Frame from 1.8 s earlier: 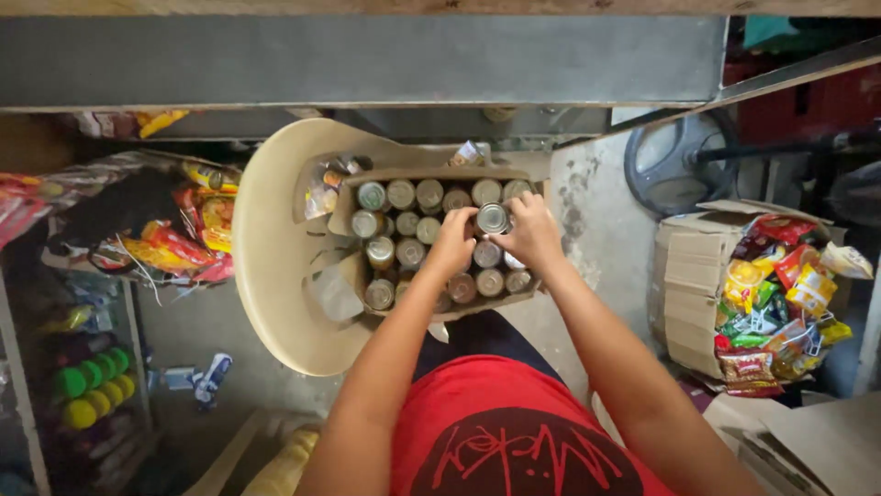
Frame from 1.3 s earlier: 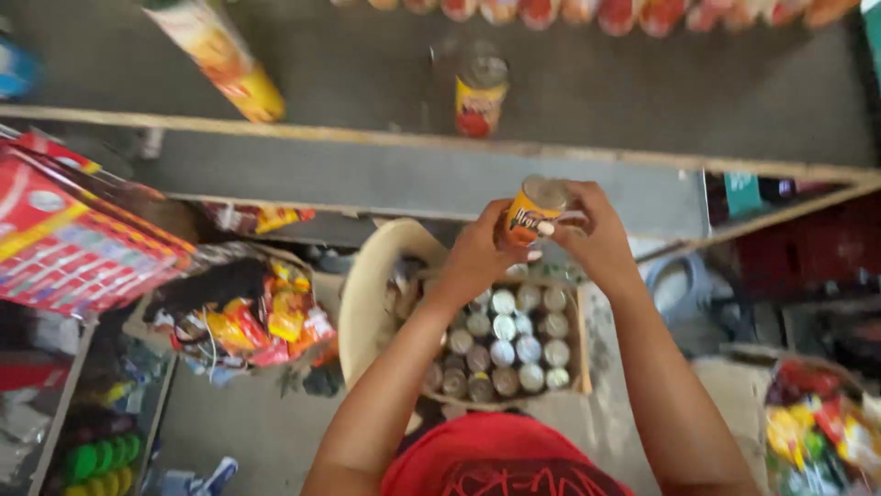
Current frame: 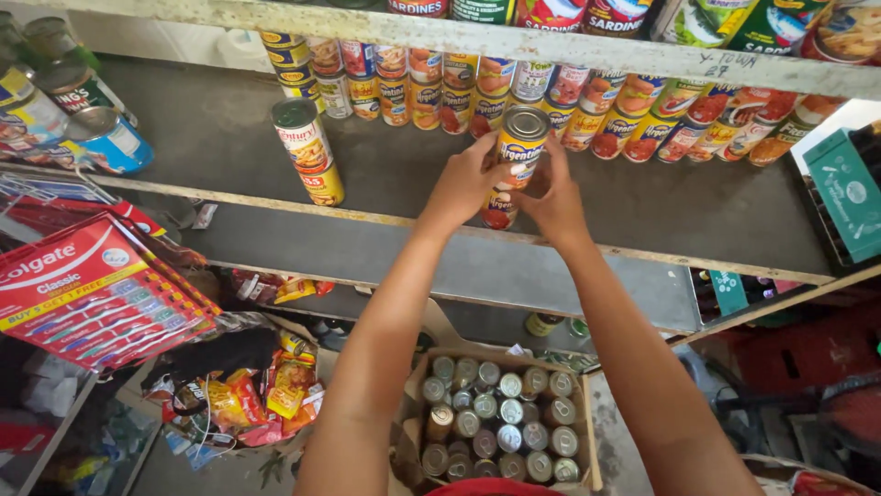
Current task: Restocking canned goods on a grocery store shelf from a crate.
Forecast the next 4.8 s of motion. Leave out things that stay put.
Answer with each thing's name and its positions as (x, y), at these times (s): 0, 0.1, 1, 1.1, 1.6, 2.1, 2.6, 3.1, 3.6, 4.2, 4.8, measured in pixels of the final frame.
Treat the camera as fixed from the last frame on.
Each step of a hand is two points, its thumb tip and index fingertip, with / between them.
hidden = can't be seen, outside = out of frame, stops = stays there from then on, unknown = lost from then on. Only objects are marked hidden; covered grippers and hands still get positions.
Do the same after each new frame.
yellow Argentina meat loaf can: (519, 147) (520, 146) (357, 112) (345, 116) (356, 118) hidden hidden hidden (323, 135) stops
yellow Argentina corned beef can: (501, 207) (502, 206) (352, 175) (345, 177) (360, 177) hidden hidden hidden (340, 192) stops
yellow-orange label can: hidden hidden hidden hidden hidden hidden (577, 437) (578, 411) (521, 259) (490, 212) hidden
left hand: (511, 167)/(504, 134) (513, 168)/(506, 134) (271, 155)/(257, 131) (265, 157)/(247, 135) (303, 158)/(295, 143) (465, 315)/(462, 293) (559, 455)/(561, 430) (555, 437)/(566, 398) (511, 298)/(497, 255) (489, 239)/(474, 209) (509, 356)/(514, 342)
right hand: (506, 198)/(544, 133) (508, 197)/(545, 132) (346, 161)/(369, 99) (338, 162)/(358, 100) (348, 164)/(373, 108) (563, 283)/(575, 267) (583, 459)/(593, 432) (575, 425)/(591, 404) (526, 292)/(537, 247) (499, 233)/(514, 199) (611, 367)/(616, 353)

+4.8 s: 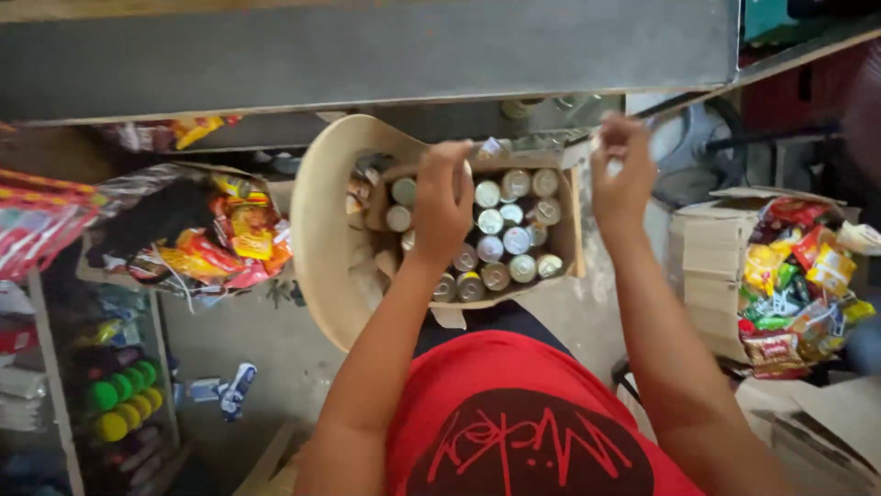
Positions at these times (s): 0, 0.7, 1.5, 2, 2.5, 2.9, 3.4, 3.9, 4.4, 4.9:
white Uni-Pak can: hidden (515, 229) (496, 70) outside outside outside outside outside outside hidden
left hand: (464, 164)/(466, 144) (496, 237)/(498, 228) (494, 124)/(470, 51) outside outside outside outside outside (124, 60)/(32, 9) (386, 156)/(376, 127)
right hand: (600, 141)/(609, 120) (506, 240)/(518, 214) (531, 76)/(532, 1) outside outside outside outside outside outside (470, 52)/(464, 14)

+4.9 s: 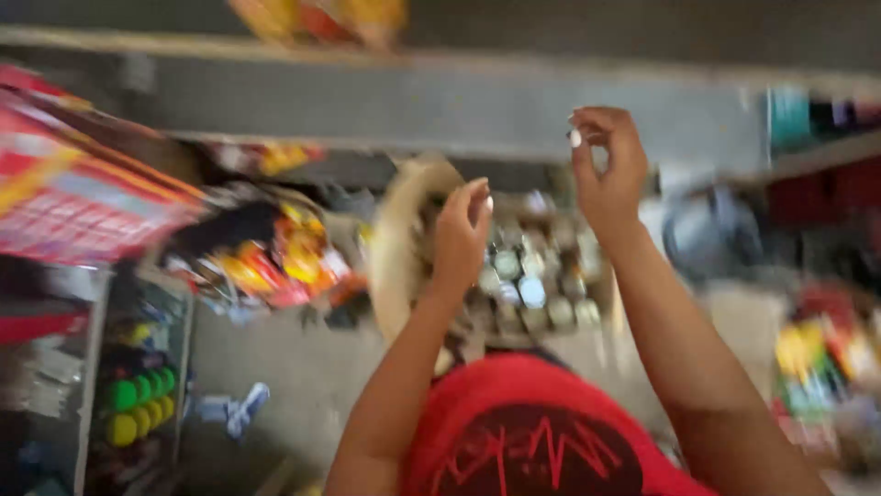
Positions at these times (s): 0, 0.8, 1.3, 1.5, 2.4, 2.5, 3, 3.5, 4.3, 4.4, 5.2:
yellow Argentina corned beef can: hidden (567, 337) (566, 258) (574, 146) (561, 69) (561, 69) (561, 69) (561, 69) (548, 37) (548, 33) (527, 50)
green Fresca tuna can: hidden hidden hidden hidden hidden hidden (512, 343) (539, 303) outside outside outside
left hand: (485, 204)/(481, 182) (566, 351)/(563, 323) (552, 261)/(611, 222) (572, 154)/(610, 98) (510, 167)/(516, 126) (511, 225)/(520, 204) (507, 348)/(504, 341) (525, 330)/(529, 295) (593, 31)/outside (589, 31)/outside (537, 43)/outside
right hand: (575, 138)/(578, 113) (573, 355)/(576, 322) (566, 303)/(547, 252) (557, 189)/(572, 123) (631, 129)/(649, 107) (600, 206)/(601, 184) (507, 356)/(525, 340) (551, 313)/(558, 284) outside outside (534, 29)/outside

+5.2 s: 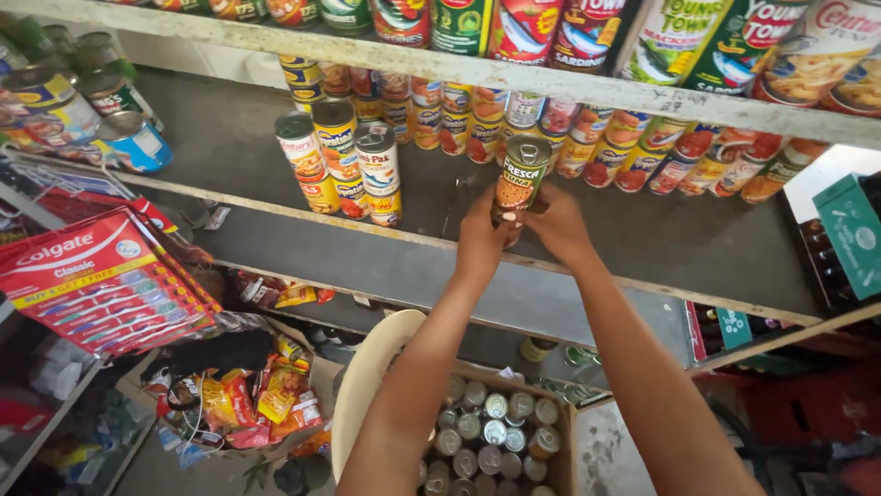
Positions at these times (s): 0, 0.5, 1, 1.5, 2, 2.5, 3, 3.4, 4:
yellow Argentina corned beef can: (508, 225) (415, 208) (414, 211) hidden hidden hidden (425, 212) stops
green Fresca tuna can: (522, 174) (416, 154) (417, 158) hidden hidden hidden (417, 161) stops
dark red Young Town can: hidden hidden hidden hidden (505, 461) (517, 408) (561, 236) (551, 207) (545, 239)
left hand: (514, 221)/(496, 184) (409, 220)/(392, 188) (409, 227)/(396, 197) (440, 350)/(440, 341) (485, 484)/(488, 469) (513, 441)/(503, 405) (555, 277)/(531, 239) (545, 236)/(532, 197) (509, 294)/(513, 275)
right hand: (512, 213)/(516, 190) (411, 197)/(417, 171) (412, 198)/(420, 176) (510, 302)/(506, 290) (518, 478)/(513, 445) (523, 414)/(532, 391) (563, 266)/(572, 243) (548, 231)/(554, 212) (586, 284)/(594, 266)

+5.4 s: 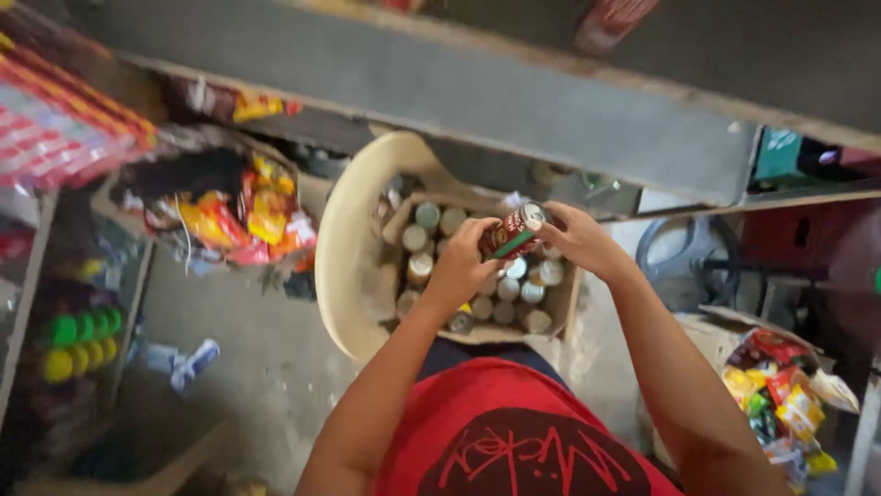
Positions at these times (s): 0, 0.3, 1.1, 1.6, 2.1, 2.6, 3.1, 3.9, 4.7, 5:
dark red Young Town can: (613, 19) (613, 19) outside outside outside outside outside hidden outside outside
dark red Young Town can: (512, 233) (569, 109) outside outside outside outside outside hidden outside outside
yellow Argentina corned beef can: hidden hidden hidden hidden hidden hidden hidden (455, 286) (532, 116) outside
left hand: (508, 266)/(500, 224) (554, 159)/(551, 105) outside outside outside outside (435, 76)/(408, 5) (445, 287)/(440, 272) (527, 170)/(496, 109) (645, 20)/outside
right hand: (531, 226)/(536, 217) (579, 174)/(591, 101) outside outside outside outside outside (461, 278)/(453, 250) (533, 151)/(558, 81) outside

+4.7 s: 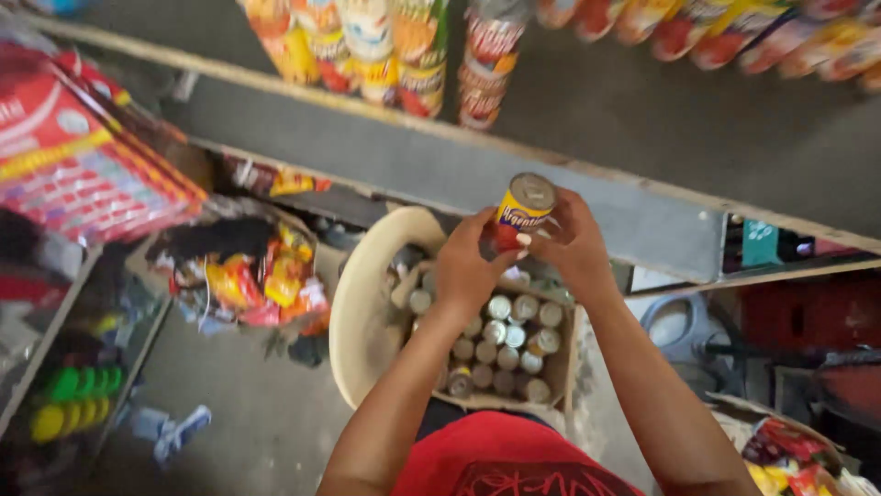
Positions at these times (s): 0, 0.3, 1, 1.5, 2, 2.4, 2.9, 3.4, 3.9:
yellow Argentina corned beef can: (523, 214) (615, 103) (611, 117) hidden hidden hidden (615, 113) (625, 87) (607, 101)
yellow Argentina corned beef can: hidden hidden hidden hidden (468, 393) (481, 358) (601, 210) (724, 28) (659, 50)
left hand: (520, 253)/(496, 207) (599, 156)/(579, 96) (582, 158)/(577, 112) (466, 367)/(463, 357) (459, 393)/(460, 385) (464, 368)/(470, 333) (602, 272)/(592, 223) (661, 127)/(640, 38) (648, 115)/(618, 67)
right hand: (525, 240)/(543, 189) (603, 142)/(646, 72) (609, 155)/(663, 98) (497, 369)/(492, 349) (469, 399)/(460, 379) (494, 361)/(484, 336) (639, 209)/(632, 176) (675, 80)/(726, 13) (638, 93)/(669, 39)

